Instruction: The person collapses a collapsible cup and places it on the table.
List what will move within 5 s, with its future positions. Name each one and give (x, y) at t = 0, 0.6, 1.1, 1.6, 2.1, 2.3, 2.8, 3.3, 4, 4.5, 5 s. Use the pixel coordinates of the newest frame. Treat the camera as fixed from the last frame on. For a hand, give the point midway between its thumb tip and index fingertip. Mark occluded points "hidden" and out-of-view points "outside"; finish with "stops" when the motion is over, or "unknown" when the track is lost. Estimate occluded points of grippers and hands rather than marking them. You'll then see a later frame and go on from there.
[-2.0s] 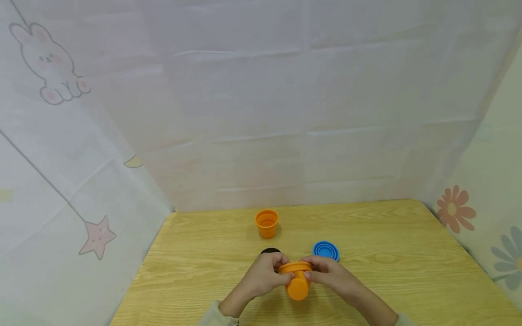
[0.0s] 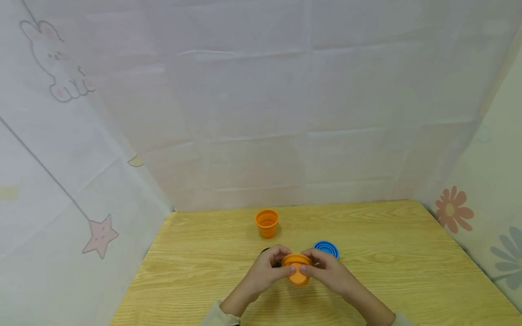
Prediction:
orange collapsible cup: (298, 269) (294, 258) (296, 264) (296, 256) (295, 258) (296, 257) (295, 258) (293, 261) (296, 272) stops
left hand: (289, 262) (282, 253) (288, 261) (284, 257) (285, 256) (285, 255) (284, 257) (280, 250) (285, 259) stops
right hand: (292, 264) (294, 253) (292, 256) (294, 251) (292, 254) (293, 254) (293, 255) stops

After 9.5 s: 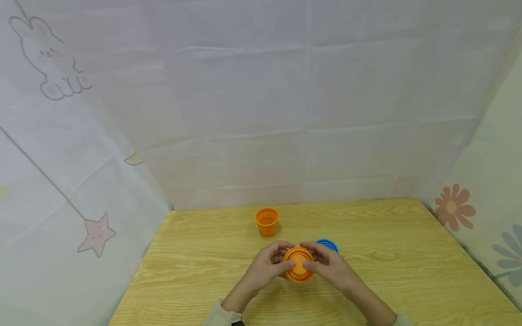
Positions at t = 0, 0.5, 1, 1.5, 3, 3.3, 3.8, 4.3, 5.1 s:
orange collapsible cup: (299, 264) (298, 259) (300, 265) (296, 253) (300, 263) (299, 265) (300, 270) (302, 270) (301, 266)

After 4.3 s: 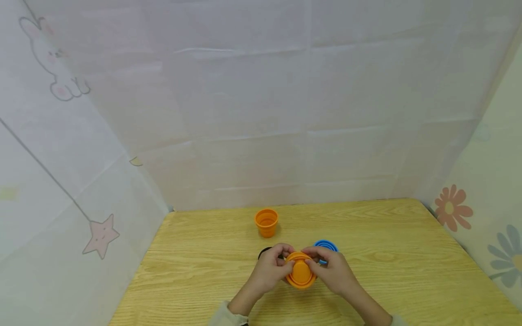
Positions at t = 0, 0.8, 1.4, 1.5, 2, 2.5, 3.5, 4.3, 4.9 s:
orange collapsible cup: (301, 271) (301, 267) (301, 265) (301, 265) (299, 262) (302, 261) (311, 258) (314, 235) (318, 227)
left hand: (290, 259) (289, 255) (290, 257) (290, 257) (289, 255) (291, 261) (293, 252) (298, 230) (303, 224)
right hand: (295, 257) (298, 254) (298, 254) (298, 254) (301, 251) (302, 252) (311, 246) (314, 225) (316, 220)

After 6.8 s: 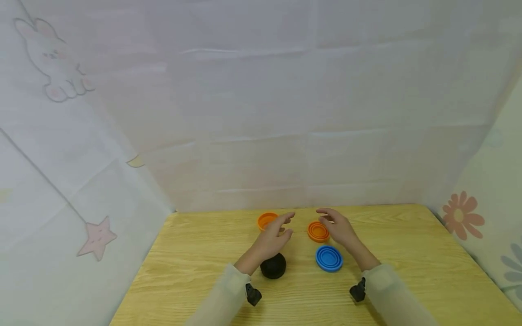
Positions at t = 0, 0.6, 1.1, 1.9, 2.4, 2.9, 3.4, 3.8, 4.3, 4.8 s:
orange collapsible cup: (268, 223) (268, 223) (268, 223) (270, 227) (269, 225) (273, 236) (281, 256) (289, 272) (300, 287) (304, 284)
left hand: (288, 221) (263, 226) (256, 228) (257, 229) (255, 224) (261, 225) (270, 244) (277, 257) (287, 272) (291, 273)
right hand: (311, 214) (291, 217) (279, 223) (269, 229) (268, 228) (273, 228) (281, 242) (287, 253) (295, 270) (300, 270)

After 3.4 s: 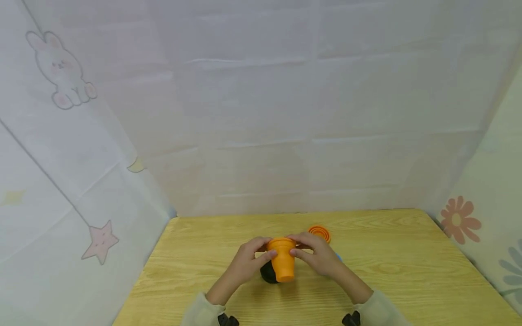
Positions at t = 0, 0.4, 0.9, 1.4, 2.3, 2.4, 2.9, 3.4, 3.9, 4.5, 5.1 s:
orange collapsible cup: (282, 259) (290, 274) (301, 289) (305, 286) (306, 284) (307, 286) (308, 291) (309, 294) (308, 293) (309, 291) (308, 289)
left hand: (271, 247) (278, 260) (288, 275) (292, 276) (292, 275) (293, 276) (293, 280) (297, 283) stops
right hand: (281, 245) (288, 256) (296, 273) (300, 272) (308, 272) (308, 273) (307, 278) (309, 282) (306, 284) stops

